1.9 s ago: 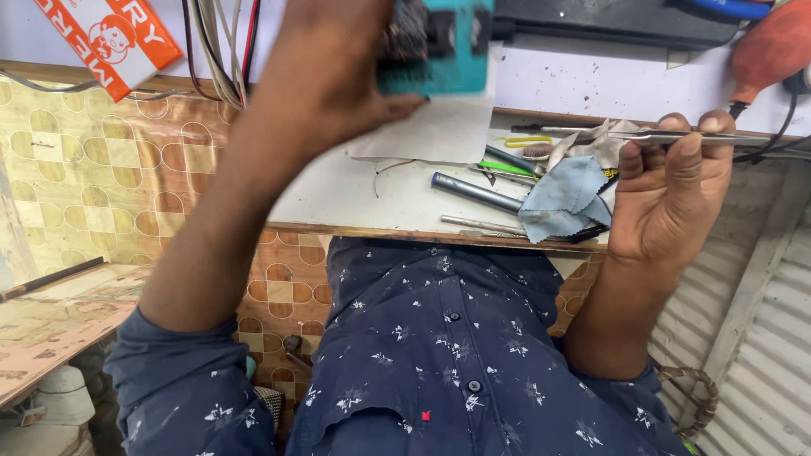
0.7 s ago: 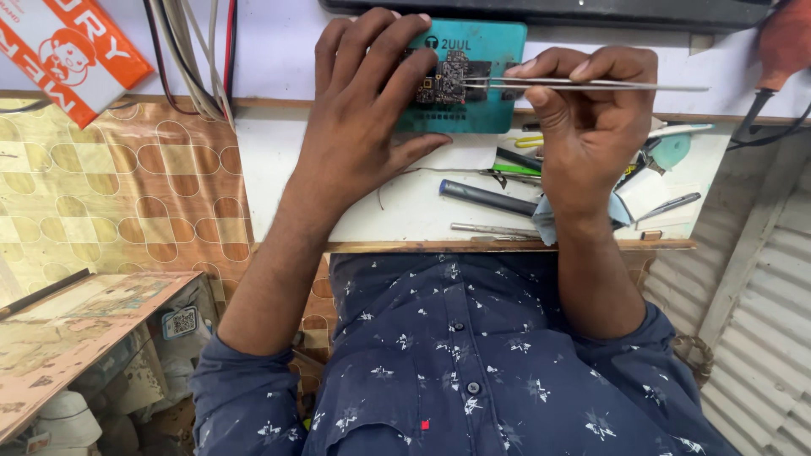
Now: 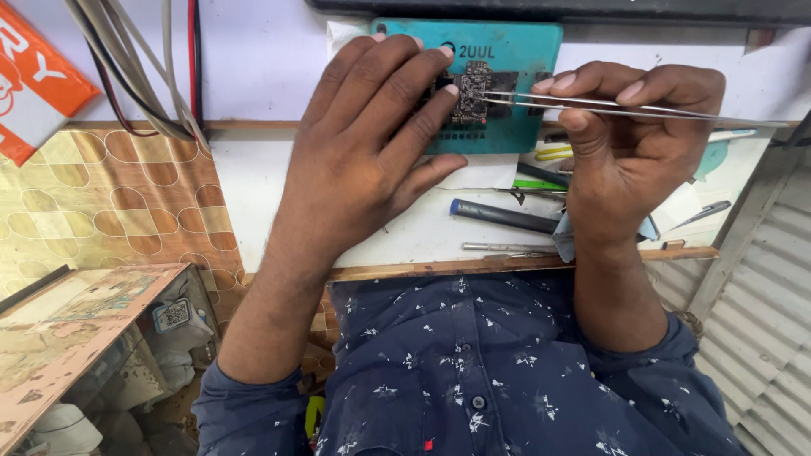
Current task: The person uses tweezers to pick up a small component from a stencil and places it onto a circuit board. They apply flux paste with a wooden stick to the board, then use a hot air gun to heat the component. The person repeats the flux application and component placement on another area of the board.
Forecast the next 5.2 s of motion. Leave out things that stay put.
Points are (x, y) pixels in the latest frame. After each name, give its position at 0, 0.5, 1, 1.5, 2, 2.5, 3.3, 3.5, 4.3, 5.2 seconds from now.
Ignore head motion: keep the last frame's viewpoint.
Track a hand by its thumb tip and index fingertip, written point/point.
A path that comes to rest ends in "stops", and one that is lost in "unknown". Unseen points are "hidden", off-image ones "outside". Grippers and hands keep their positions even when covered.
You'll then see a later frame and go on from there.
metal tweezers: (627, 109) (622, 107) (621, 110) (619, 111) (616, 110) (617, 109) (614, 109) (607, 113) (602, 115) (600, 119)
left hand: (455, 174)/(444, 99) (466, 171)/(453, 93) (468, 170)/(456, 96) (460, 168)/(456, 94) (459, 169)/(457, 94) (459, 169)/(457, 94) (459, 168)/(459, 90) (459, 167)/(461, 92) (456, 168)/(460, 101) (459, 167)/(453, 102)
right hand: (572, 110)/(629, 98) (573, 112)/(636, 100) (587, 115)/(653, 101) (590, 111)/(651, 107) (589, 113)/(649, 105) (591, 117)/(648, 103) (589, 116)/(645, 102) (582, 119)/(637, 108) (577, 117)/(632, 106) (567, 125)/(590, 102)

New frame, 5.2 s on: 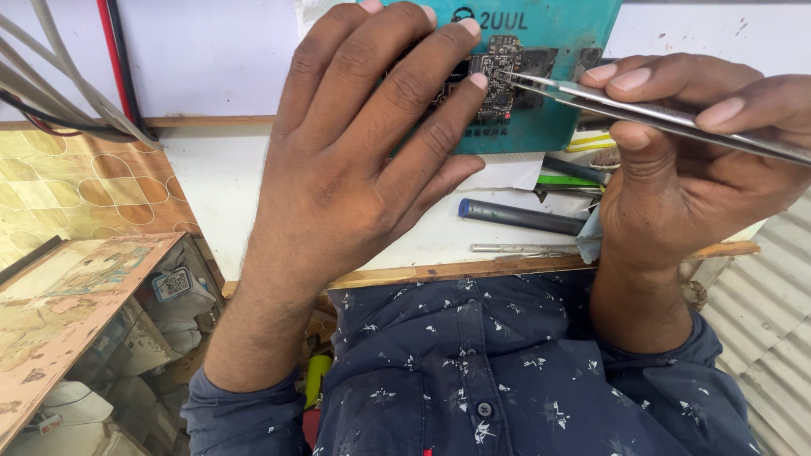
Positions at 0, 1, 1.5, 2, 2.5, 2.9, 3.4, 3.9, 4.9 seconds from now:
left hand: (473, 175)/(468, 93) (474, 178)/(479, 77) (478, 176)/(484, 78) (474, 176)/(475, 83) (471, 178)/(475, 84) (467, 178)/(474, 87) stops
right hand: (620, 126)/(652, 91) (620, 122)/(689, 94) (621, 122)/(695, 92) (624, 125)/(677, 90) (622, 123)/(673, 87) (628, 122)/(700, 89) (631, 118)/(704, 85) (628, 117)/(708, 84) (641, 121)/(705, 90)

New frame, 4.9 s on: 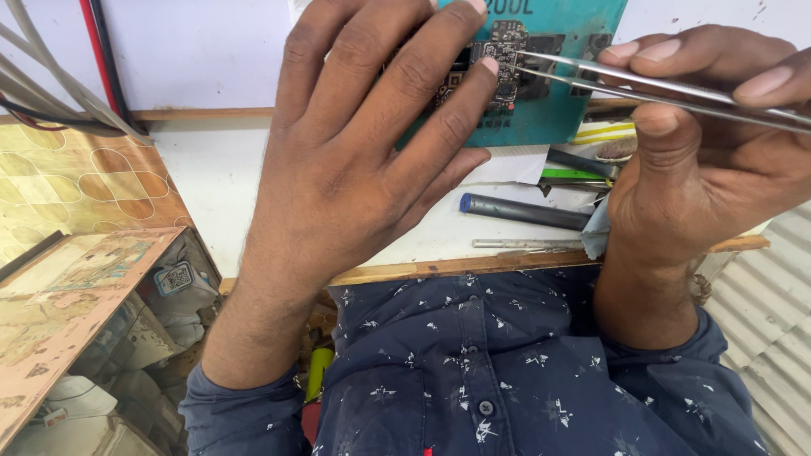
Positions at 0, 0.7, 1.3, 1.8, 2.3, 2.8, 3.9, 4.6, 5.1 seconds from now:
metal tweezers: (682, 95) (804, 110) (671, 190) (622, 194) (559, 197) stops
teal holder with clamped circuit board: (494, 52) (485, 66) stops
yellow flux paste jar: hidden hidden hidden hidden hidden (444, 354) (495, 359) (454, 316) (456, 396)
yellow flux jar lid: hidden hidden hidden hidden hidden (526, 364) (571, 410) (465, 227) (511, 338)
thin wooden stick: hidden hidden hidden hidden hidden hidden (484, 391) (485, 357) hidden
left hand: (471, 167)/(480, 81) (298, 224)/(241, 199) unknown
right hand: (651, 112)/(719, 79) (799, 150)/(810, 87) (625, 233)/(616, 214) (622, 223)/(651, 192) outside (474, 433)/(529, 373) (681, 450)/(565, 370) (502, 425)/(524, 385) (531, 332)/(531, 312)

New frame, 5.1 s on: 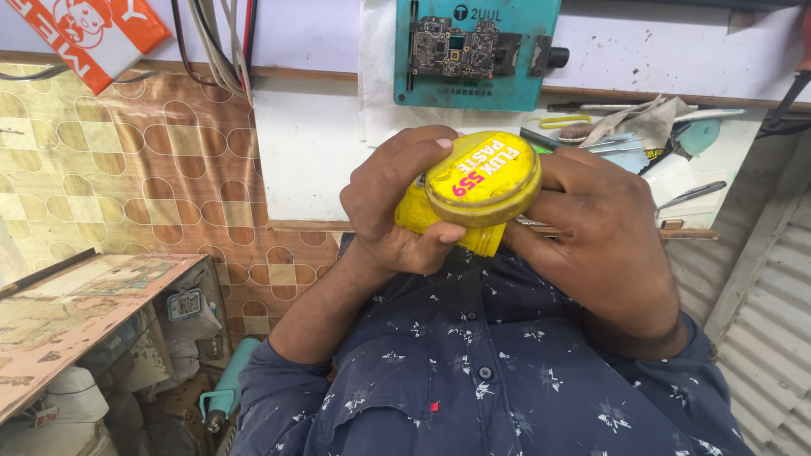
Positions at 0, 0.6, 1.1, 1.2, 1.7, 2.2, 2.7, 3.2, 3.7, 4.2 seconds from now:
yellow flux paste jar: (446, 225) (448, 218) (443, 197) (436, 177) (373, 125) (374, 125) (375, 127) stops
yellow flux jar lid: (483, 176) (487, 181) (455, 150) (437, 128) (340, 61) (343, 66) (345, 70) stops
thin wooden stick: hidden hidden (507, 204) (514, 191) (524, 73) (518, 66) (512, 64) (511, 63) (508, 63) (546, 61)
left hand: (470, 227)/(444, 142) (477, 235)/(446, 148) (431, 197)/(418, 121) (405, 180)/(401, 110) (289, 111)/(325, 63) (284, 106)/(328, 61) (287, 106)/(328, 65) stops
right hand: (505, 227)/(503, 201) (505, 228)/(498, 197) (527, 213)/(533, 192) (543, 208)/(550, 187) (540, 87)/(551, 88) (536, 74)/(547, 84) (530, 72)/(541, 80) (526, 73)/(540, 78) (525, 72)/(539, 75) (563, 73)/(572, 75)

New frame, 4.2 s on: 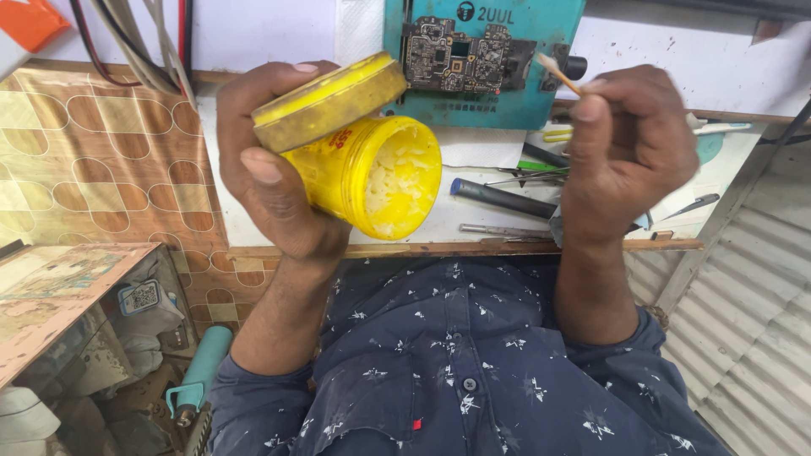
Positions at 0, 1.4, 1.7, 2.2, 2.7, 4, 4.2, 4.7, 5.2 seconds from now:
yellow flux paste jar: (370, 175) (401, 183) (400, 182) (383, 169) (384, 165) (395, 168) (401, 182) (419, 233) (419, 242)
yellow flux jar lid: (329, 101) (409, 112) (405, 106) (370, 91) (371, 89) (383, 93) (396, 108) (432, 139) (476, 262)
thin wooden stick: (563, 76) (482, 153) (481, 160) (541, 71) (526, 70) (491, 161) (470, 173) (431, 233) hidden
left hand: (252, 164)/(305, 86) (373, 173)/(358, 95) (370, 165)/(358, 90) (325, 148)/(337, 91) (318, 147)/(335, 90) (335, 155)/(342, 87) (345, 170)/(349, 92) (355, 161)/(412, 130) (343, 138)/(441, 151)
right hand: (584, 94)/(591, 93) (504, 158)/(516, 154) (500, 171)/(513, 172) (570, 91)/(581, 90) (554, 84)/(565, 81) (527, 152)/(546, 148) (482, 166)/(507, 179) (577, 247)/(564, 158) (478, 360)/(448, 246)

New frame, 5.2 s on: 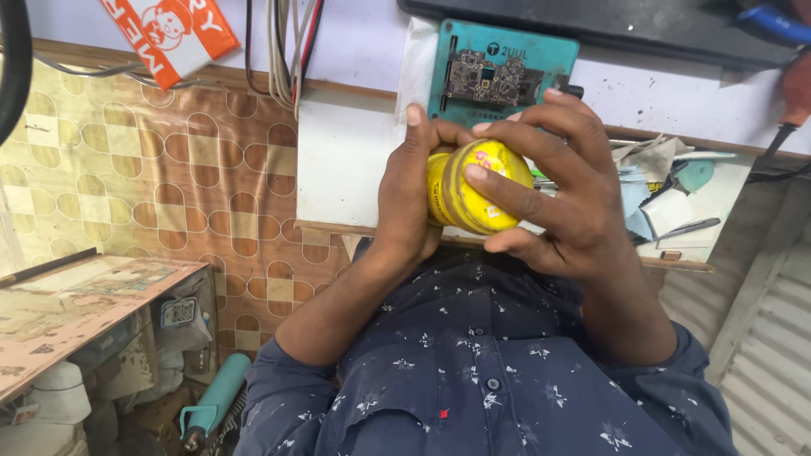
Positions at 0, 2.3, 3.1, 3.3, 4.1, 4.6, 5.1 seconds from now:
metal tweezers: hidden (745, 160) (621, 124) stops
left hand: (403, 116)/(470, 141) outside (430, 55)/(445, 38) (431, 51)/(443, 36) (438, 48)/(445, 35) stops
right hand: (488, 261)/(472, 178) (677, 160)/(710, 133) (585, 96)/(608, 96) (583, 99)/(609, 99) stops

